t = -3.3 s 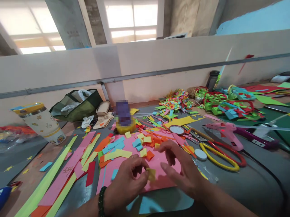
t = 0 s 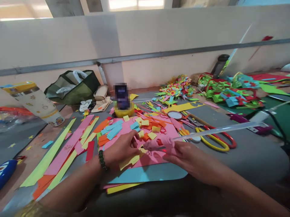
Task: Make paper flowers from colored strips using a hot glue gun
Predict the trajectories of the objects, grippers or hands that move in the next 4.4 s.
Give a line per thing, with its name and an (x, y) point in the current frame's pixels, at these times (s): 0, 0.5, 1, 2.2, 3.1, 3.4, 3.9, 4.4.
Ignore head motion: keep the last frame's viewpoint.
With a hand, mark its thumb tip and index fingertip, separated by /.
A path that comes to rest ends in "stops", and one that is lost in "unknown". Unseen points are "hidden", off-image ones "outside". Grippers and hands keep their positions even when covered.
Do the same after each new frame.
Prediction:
pink hot glue gun: (162, 145) (161, 143) (166, 146) (211, 124) (230, 118) stops
short yellow paper strip: (137, 156) (137, 153) (139, 152) (134, 142) (142, 137) (147, 147) (147, 142) (148, 144)
left hand: (140, 151)/(140, 143) (136, 150)/(141, 142) (136, 150)/(141, 144) (135, 139)/(132, 139) (140, 135)/(135, 135) (146, 145)/(141, 145) (146, 146)/(142, 146) (149, 149)/(145, 150)
right hand: (163, 154)/(177, 161) (162, 153)/(176, 160) (165, 155)/(177, 161) (199, 129)/(187, 120) unknown

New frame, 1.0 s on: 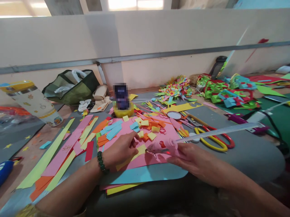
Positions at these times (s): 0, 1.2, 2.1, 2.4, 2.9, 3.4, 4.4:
pink hot glue gun: (165, 146) (209, 123) (227, 117) stops
short yellow paper strip: (139, 151) (133, 142) (141, 137) (146, 147) (147, 142) (147, 143) (146, 153)
left hand: (135, 150)/(140, 143) (134, 139)/(132, 139) (139, 135)/(134, 135) (145, 144)/(140, 145) (146, 145)/(141, 146) (149, 149)/(144, 150) (146, 150)/(144, 152)
right hand: (164, 155)/(176, 160) (198, 129)/(186, 120) unknown

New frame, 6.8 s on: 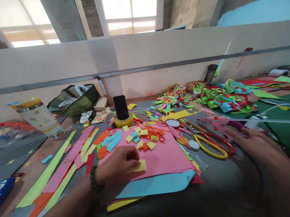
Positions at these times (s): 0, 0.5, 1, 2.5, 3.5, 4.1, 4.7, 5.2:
pink hot glue gun: hidden hidden (163, 159) (218, 124) stops
short yellow paper strip: (138, 166) (141, 165) (139, 166) (130, 147) (143, 152) (144, 159) (115, 138) (123, 142)
left hand: (137, 162)/(136, 163) (135, 163)/(136, 159) (135, 162)/(135, 160) (131, 143)/(127, 143) (143, 152)/(141, 155) (143, 159)/(143, 158) (115, 137)/(113, 138) (126, 133)/(126, 132)

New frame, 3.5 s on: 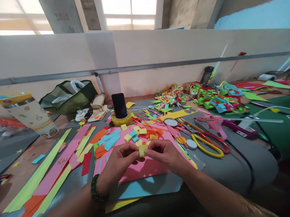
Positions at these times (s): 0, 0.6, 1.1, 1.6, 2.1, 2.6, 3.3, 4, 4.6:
short yellow paper strip: (143, 151) (144, 158) (114, 137) (122, 142) stops
large light blue paper sheet: (144, 187) (144, 187) (144, 187) (144, 187) (144, 187) (163, 181) (159, 180) (158, 181) (153, 186)
left hand: (144, 151)/(142, 155) (143, 159)/(143, 158) (115, 135)/(113, 137) (125, 132)/(125, 130) outside (162, 196)/(157, 171) (137, 176)/(146, 173) (158, 196)/(149, 175) (98, 139)/(96, 135)
right hand: (143, 151)/(150, 155) (144, 155)/(148, 148) outside (227, 162)/(219, 161) (234, 211)/(227, 216) (196, 173)/(190, 181) (187, 173)/(183, 179) (183, 176)/(175, 169) (177, 157)/(171, 156)

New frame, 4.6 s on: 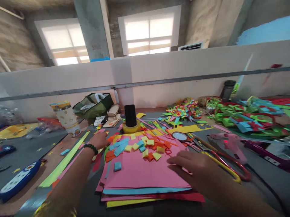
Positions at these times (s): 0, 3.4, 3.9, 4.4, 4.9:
round metal-rimmed mirror: (179, 136) (188, 119) (179, 142) (176, 154) (176, 160)
right hand: (174, 166)/(169, 166) (184, 128)/(190, 112) (176, 155)/(179, 127) (181, 155)/(178, 150) (179, 160)/(177, 158)

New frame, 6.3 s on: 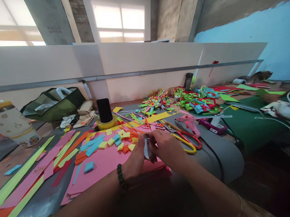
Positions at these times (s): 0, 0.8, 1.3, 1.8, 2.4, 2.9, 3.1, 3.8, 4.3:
round metal-rimmed mirror: (148, 148) (151, 151) (158, 155) (164, 158) (164, 157) (161, 156) (158, 155) (157, 164) (152, 156)
left hand: (139, 133)/(155, 149) (148, 137)/(166, 144) (165, 167)/(163, 140) (172, 177)/(168, 146) (175, 175)/(169, 148) (172, 171)/(167, 145) (168, 166)/(163, 140) (151, 147)/(169, 172) unknown

